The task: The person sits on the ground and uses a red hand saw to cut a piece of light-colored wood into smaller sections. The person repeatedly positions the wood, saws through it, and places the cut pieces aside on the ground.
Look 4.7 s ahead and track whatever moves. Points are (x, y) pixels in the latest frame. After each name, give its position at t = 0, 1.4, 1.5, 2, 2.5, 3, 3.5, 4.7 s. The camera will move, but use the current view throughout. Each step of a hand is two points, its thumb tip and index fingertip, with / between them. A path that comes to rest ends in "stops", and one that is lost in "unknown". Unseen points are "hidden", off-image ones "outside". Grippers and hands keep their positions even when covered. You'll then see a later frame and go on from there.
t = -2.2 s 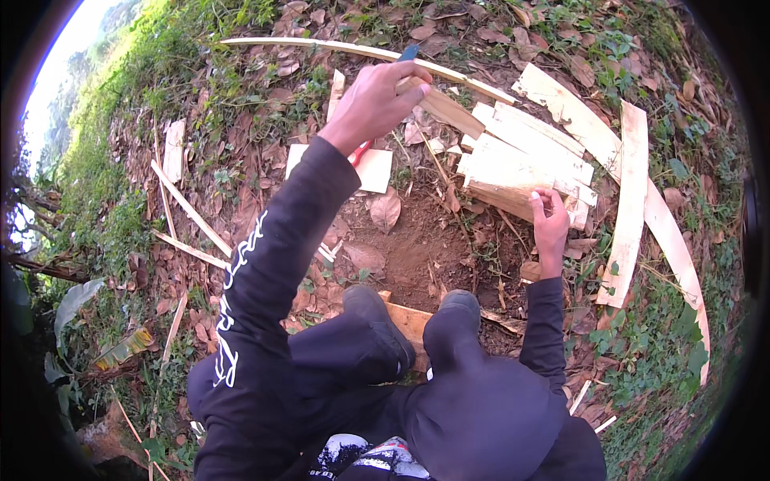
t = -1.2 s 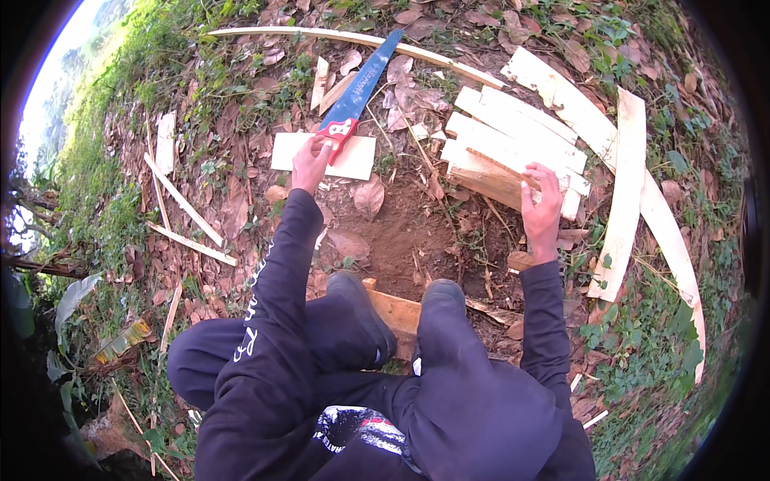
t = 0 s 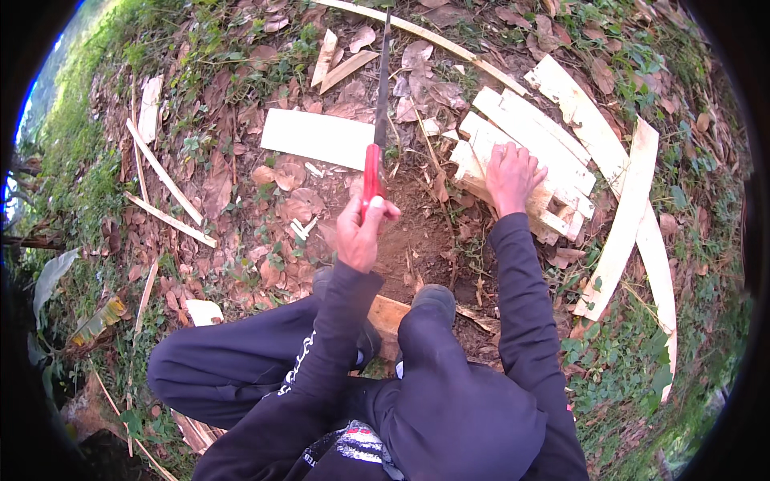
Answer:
hand saw with red handle: (379, 130) (458, 184) (466, 158) (468, 157) (458, 156) (460, 158) (465, 151) (469, 146)
left hand: (376, 196)/(383, 204) (430, 254)/(428, 266) (432, 238)/(429, 249) (452, 245)/(442, 240) (446, 242)/(434, 247) (450, 247)/(438, 251) (451, 240)/(441, 242) (453, 229)/(442, 234)
right hand: (497, 148)/(507, 149) (487, 138)/(506, 151) (488, 134)/(506, 149) (483, 141)/(499, 138) (472, 186)/(501, 138) (468, 187)/(484, 126) (466, 175)/(486, 127) (489, 130)/(494, 144)

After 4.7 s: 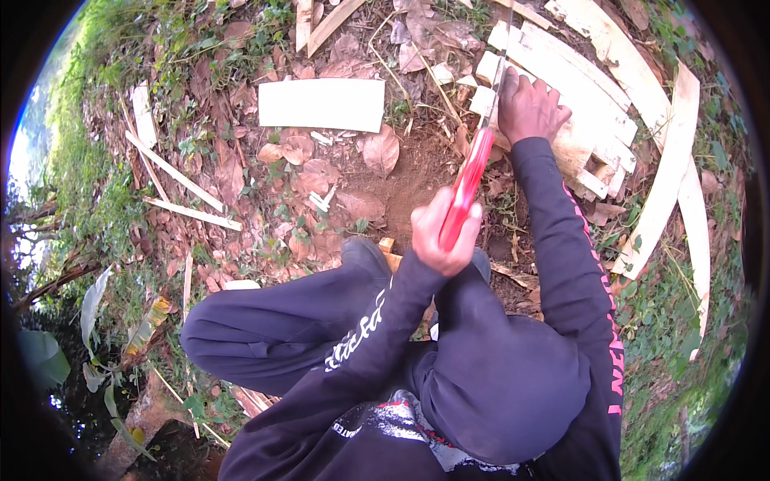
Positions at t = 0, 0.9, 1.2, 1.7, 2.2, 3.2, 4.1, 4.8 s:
hand saw with red handle: (487, 118) (488, 121) (503, 71) (487, 127) (479, 147) (504, 85) (482, 82) (339, 22)
short light wooden slat: (515, 87) (515, 87) (519, 86) (526, 86) (517, 82) (525, 79) hidden (531, 118)
left hand: (478, 206)/(465, 213) (470, 211)/(462, 214) (488, 164)/(480, 169) (474, 215)/(463, 220) (461, 238)/(452, 248) (489, 172)/(479, 181) (496, 165)/(483, 160) (364, 137)/(353, 134)
right hand: (510, 74)/(519, 87) (507, 73)/(514, 92) (506, 72)/(514, 89) (508, 69)/(516, 90) (508, 69)/(513, 87) (508, 68)/(511, 87) (498, 68)/(504, 80) (541, 91)/(534, 82)

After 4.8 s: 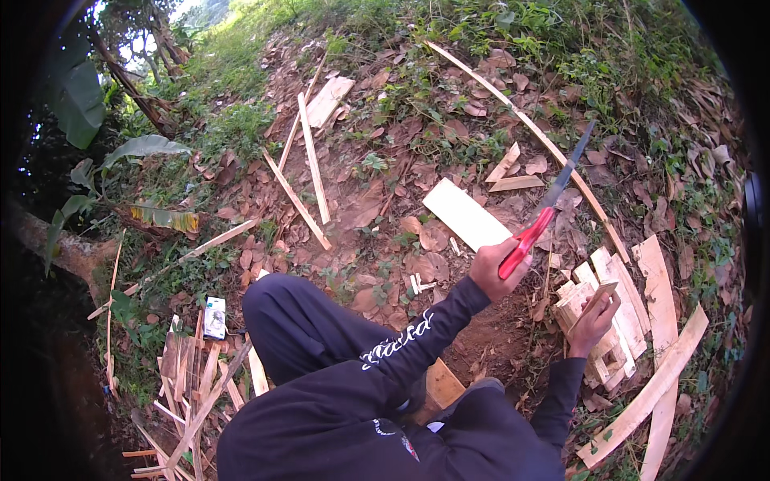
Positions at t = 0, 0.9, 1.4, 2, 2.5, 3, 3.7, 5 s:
hand saw with red handle: (553, 196) (498, 258) (498, 258) (498, 258) (498, 258) (502, 258) (530, 262) (586, 289)
short light wooden slat: (593, 309) (550, 336) (534, 350) (536, 340) (535, 342) (586, 307) (586, 302) (590, 300)
left hand: (532, 260)/(523, 255) (517, 303)/(527, 285) (526, 329)/(527, 337) (569, 345)/(541, 383) (485, 324)/(479, 312) (496, 321)/(481, 310) (480, 288)/(474, 312) (549, 314)/(529, 330)
right hand: (607, 295)/(605, 290) (546, 326)/(555, 323) (552, 335)/(557, 330) (566, 346)/(544, 343) (526, 348)/(545, 341) (575, 316)/(593, 299) (578, 309)/(589, 297) (570, 312)/(592, 287)

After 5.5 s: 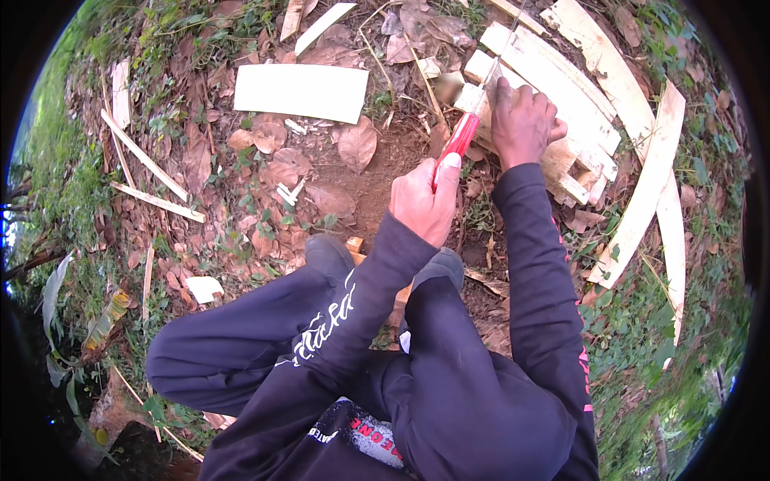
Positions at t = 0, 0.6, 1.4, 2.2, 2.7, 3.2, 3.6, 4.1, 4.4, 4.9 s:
hand saw with red handle: (478, 103) (483, 92) (445, 120) (473, 116) (493, 111) (514, 60) (505, 57) (487, 108) (505, 65) (476, 101)
short light wooden slat: (511, 94) (515, 91) (515, 90) (510, 93) (504, 87) (513, 86) (508, 83) stops
left hand: (455, 159)/(440, 189) (456, 153)/(435, 181) (467, 195)/(451, 194) (469, 185)/(458, 189) (453, 196)/(444, 205) (474, 151)/(457, 168) (472, 147)/(457, 157) (449, 182)/(436, 196) (467, 146)/(451, 161) (442, 178)/(428, 192)
right hand: (502, 81)/(520, 93) (502, 81)/(518, 87) (499, 74)/(512, 74) (493, 75)/(502, 84) (493, 77)/(498, 93) (494, 73)/(498, 92) (491, 72)/(495, 92) (492, 72)/(496, 94) (486, 72)/(491, 90) (490, 66)/(495, 87)

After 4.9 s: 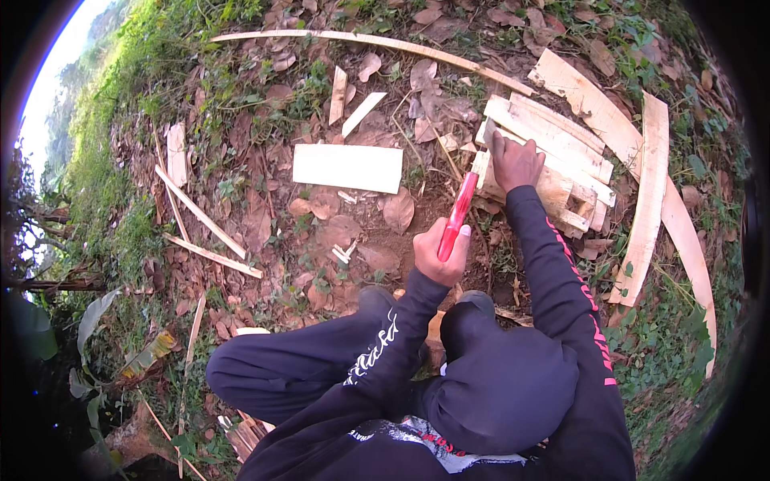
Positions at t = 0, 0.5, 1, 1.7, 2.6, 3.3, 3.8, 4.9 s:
hand saw with red handle: (474, 168) (461, 181) (459, 153) (411, 183) (357, 159) stops
short light wooden slat: (508, 142) (515, 153) (509, 147) (554, 179) (534, 223) (532, 183) stops
left hand: (465, 226)/(456, 238) (465, 233)/(453, 227) (451, 204)/(441, 196) (329, 209)/(363, 201) (395, 223)/(382, 211) (398, 222)/(385, 209) (404, 219)/(391, 207) (315, 173)/(300, 224)
right hand: (495, 133)/(503, 149) (510, 126)/(517, 123) (503, 158)/(519, 137) (558, 205)/(570, 174) (536, 243)/(552, 207) (556, 242)/(583, 219) (477, 368)/(454, 357) (603, 275)/(569, 278)

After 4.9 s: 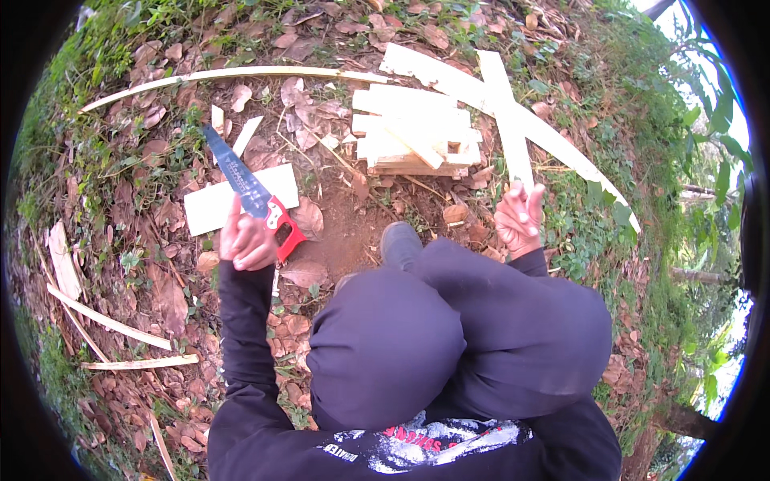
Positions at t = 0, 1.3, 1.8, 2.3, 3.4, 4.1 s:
left hand: (234, 192)/(234, 250) (412, 118)/(385, 83) (378, 107)/(379, 143) (384, 81)/(375, 121) (403, 72)/(414, 87) (385, 52)/(390, 60)
right hand: (510, 179)/(482, 202) (410, 96)/(383, 81) (381, 136)/(347, 132) (380, 129)/(350, 135) (435, 160)/(423, 164) (429, 307)/(437, 294)

